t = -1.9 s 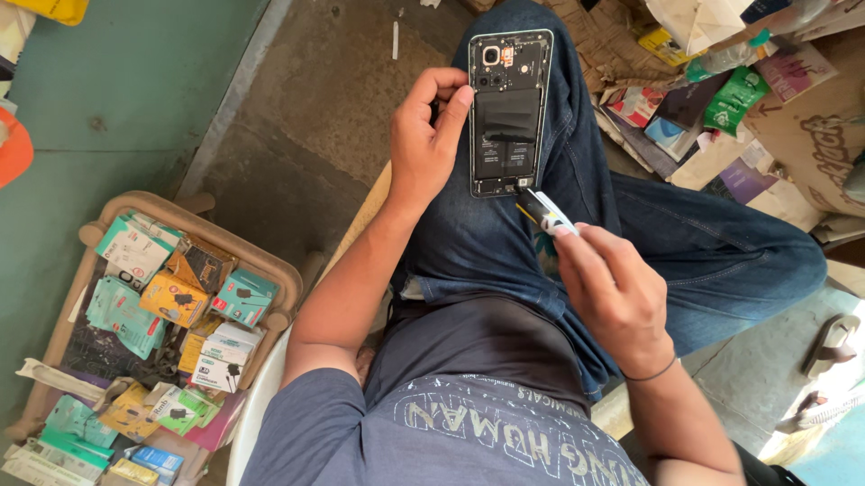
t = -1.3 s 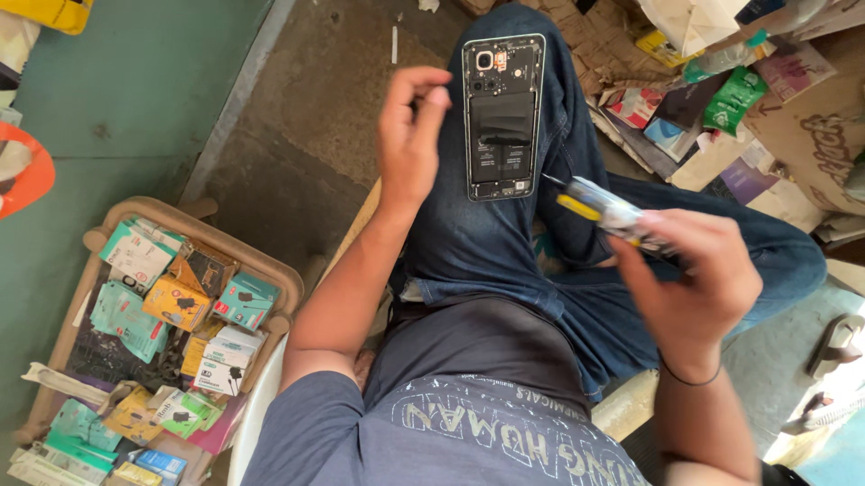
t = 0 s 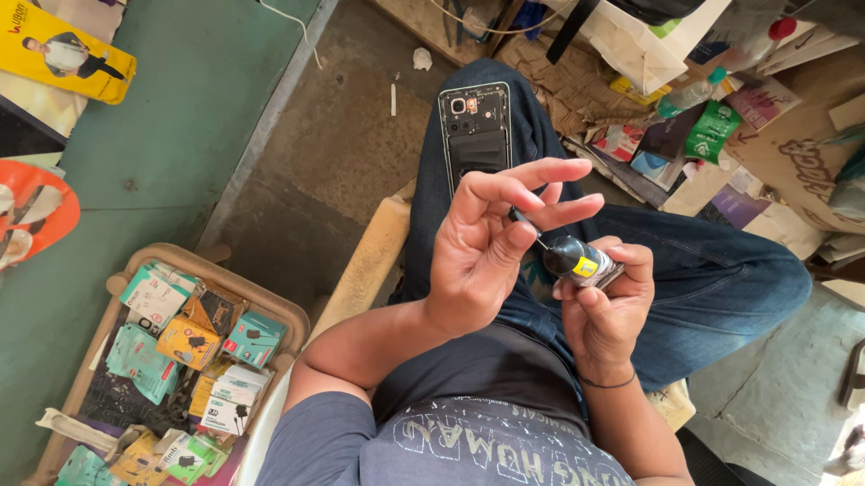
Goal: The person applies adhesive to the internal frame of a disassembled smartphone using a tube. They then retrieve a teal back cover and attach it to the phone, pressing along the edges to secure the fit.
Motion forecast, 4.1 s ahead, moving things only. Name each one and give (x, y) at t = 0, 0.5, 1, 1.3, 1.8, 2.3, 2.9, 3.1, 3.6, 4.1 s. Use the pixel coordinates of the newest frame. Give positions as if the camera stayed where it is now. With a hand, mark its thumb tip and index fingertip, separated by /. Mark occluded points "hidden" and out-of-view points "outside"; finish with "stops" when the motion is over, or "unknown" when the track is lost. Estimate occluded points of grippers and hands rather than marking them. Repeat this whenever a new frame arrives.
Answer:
adhesive tube: (587, 265) (587, 267) (586, 266) (592, 267) (593, 270) (593, 266) (579, 268) (575, 265) (557, 263) (563, 293)
small black tube cap: (518, 216) (515, 216) (512, 216) (519, 234) (534, 245) (534, 234) (524, 238) hidden hidden hidden
right hand: (591, 297)/(614, 252) (591, 297)/(615, 253) (592, 298)/(616, 253) (591, 296)/(623, 263) (582, 297)/(631, 268) (578, 288)/(623, 262) (567, 283)/(617, 263) (581, 285)/(596, 247) (550, 266)/(571, 219) (535, 308)/(535, 285)

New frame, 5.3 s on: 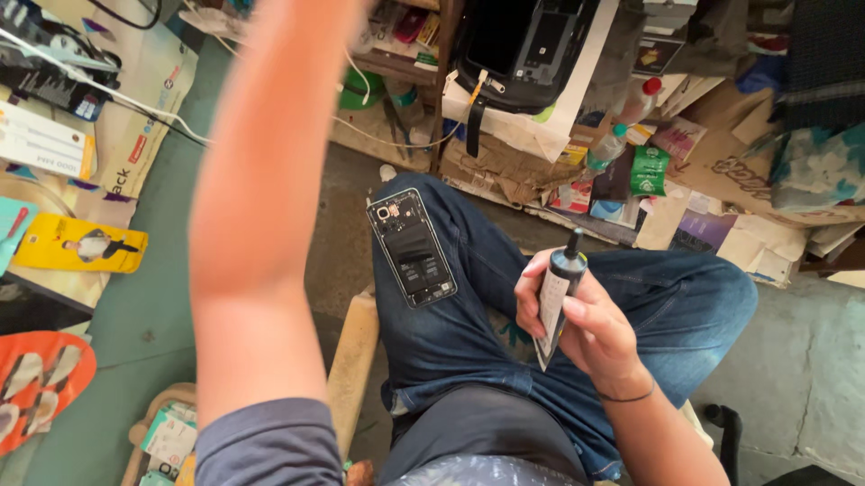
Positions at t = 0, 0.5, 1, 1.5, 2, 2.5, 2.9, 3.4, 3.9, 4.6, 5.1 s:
adhesive tube: (556, 304) (560, 316) (599, 276) (551, 245) (580, 210) (489, 217) (415, 178) (363, 220) hidden hidden hidden
small black tube cap: (574, 240) (576, 256) (634, 212) (477, 228) hidden hidden hidden hidden hidden hidden hidden
black cardboard adhesive box: hidden hidden hidden (462, 286) (459, 280) (439, 282) (408, 284) (384, 277) (368, 280) (346, 257) (368, 253)
right hand: (572, 305)/(529, 277) (575, 309)/(538, 287) (603, 298)/(589, 227) (584, 278)/(578, 225) (625, 240)/(535, 223) (492, 234)/(448, 214) (414, 172)/(420, 148) (381, 197)/(366, 191) (361, 234)/(332, 209) (394, 298)/(388, 241) (400, 291)/(392, 234)

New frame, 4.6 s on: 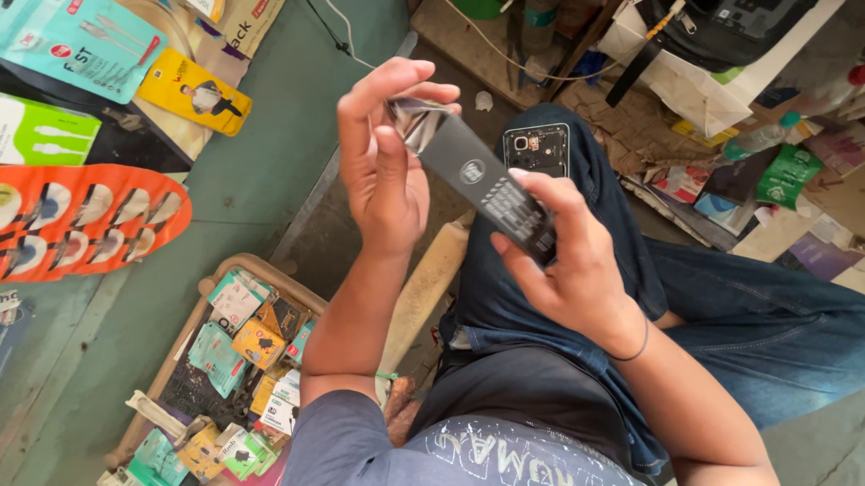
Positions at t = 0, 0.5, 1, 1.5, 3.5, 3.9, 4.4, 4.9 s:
opened smartphone: (539, 159) (539, 159) (539, 159) (539, 159) (539, 159) (539, 159) (542, 190) (573, 203)
black cardboard adhesive box: (480, 182) (501, 183) (500, 196) (510, 186) hidden hidden hidden hidden
left hand: (385, 141)/(400, 79) (413, 143)/(411, 121) (424, 131)/(418, 117) (473, 167)/(447, 136) (472, 207)/(474, 186) (494, 194)/(495, 191) (522, 215)/(493, 171) (538, 229)/(507, 164)
right hand: (502, 238)/(526, 177) (513, 233)/(537, 170) (511, 249)/(535, 186) (507, 241)/(538, 178) (607, 24)/(611, 24) (600, 201)/(600, 198) (544, 212)/(594, 186) (559, 229)/(591, 190)

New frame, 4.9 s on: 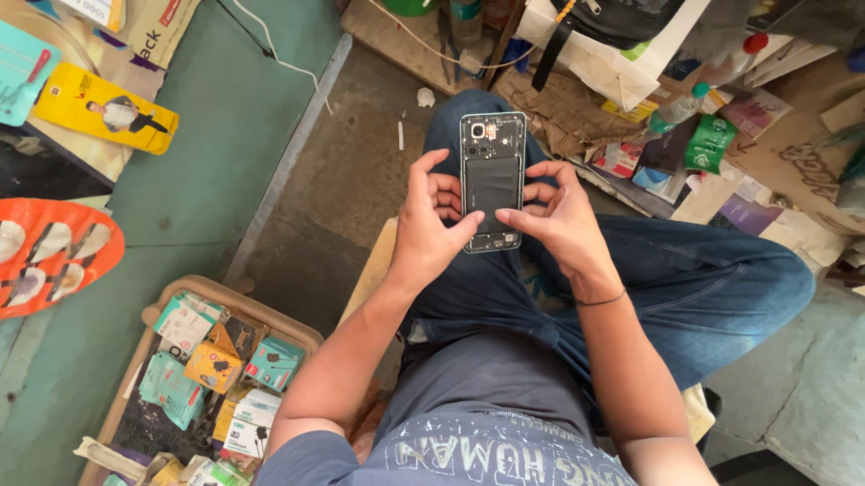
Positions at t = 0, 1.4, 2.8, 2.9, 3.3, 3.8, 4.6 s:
opened smartphone: (492, 182) (487, 152) (528, 200) (527, 207) (522, 209) (487, 175) (552, 152)
teal phone back cover: hidden hidden (664, 157) (674, 163) (598, 137) (622, 175) hidden
left hand: (482, 216)/(445, 155) (477, 219)/(488, 169) (420, 177)/(515, 165) (431, 179)/(519, 168) (444, 180)/(523, 170) (397, 172)/(476, 158) (419, 176)/(505, 173)
right hand: (503, 214)/(529, 173) (647, 31)/(676, 33) (670, 226)/(667, 162) (690, 226)/(662, 168) (705, 225)/(698, 216) (545, 191)/(545, 182) (670, 209)/(683, 178)

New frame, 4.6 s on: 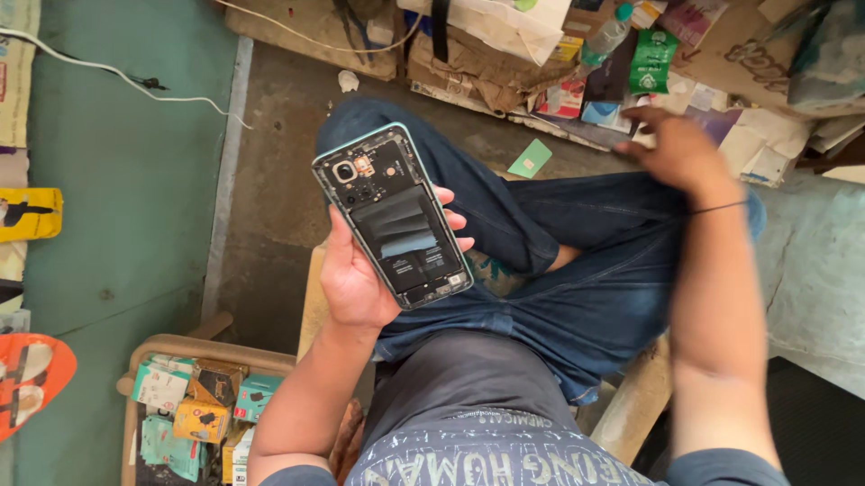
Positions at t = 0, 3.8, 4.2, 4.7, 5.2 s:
opened smartphone: (393, 217) (510, 145) (512, 234) (460, 234) (441, 219)
teal phone back cover: hidden (608, 160) (700, 166) (586, 211) (562, 174)
left hand: (325, 207)/(420, 177) (485, 144)/(542, 177) (470, 189)/(548, 193) (401, 190)/(490, 181) (377, 188)/(464, 170)
right hand: (620, 148)/(628, 112) (591, 177)/(601, 175) (677, 198)/(696, 174) (633, 271)/(594, 201) (558, 218)/(577, 173)

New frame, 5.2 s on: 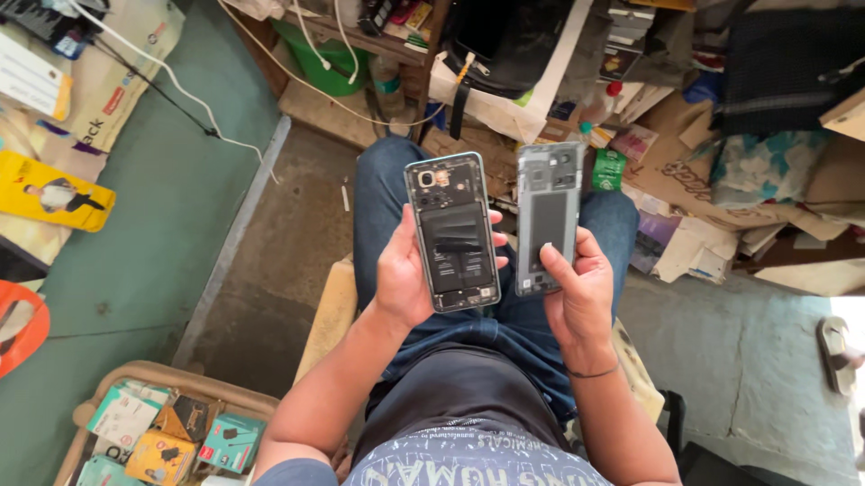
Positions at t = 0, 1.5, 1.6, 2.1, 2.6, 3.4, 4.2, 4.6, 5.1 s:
opened smartphone: (453, 232) (463, 246) (463, 245) (468, 249) (480, 242) (489, 240) (515, 256) (516, 257) (509, 262)
teal phone back cover: (547, 219) (492, 232) (492, 231) (497, 234) (496, 236) (492, 238) (516, 263) (517, 263) (510, 269)
left hand: (403, 203)/(475, 194) (487, 275)/(485, 208) (487, 278)/(485, 207) (495, 280)/(491, 209) (446, 251)/(490, 206) (470, 249)/(493, 212) (481, 251)/(491, 221) stops
right hand: (545, 248)/(559, 216) (466, 280)/(500, 214) (466, 281)/(500, 214) (474, 291)/(502, 219) (470, 291)/(502, 220) (481, 294)/(518, 229) (505, 277)/(524, 246) (504, 281)/(523, 247) (500, 287)/(517, 254)

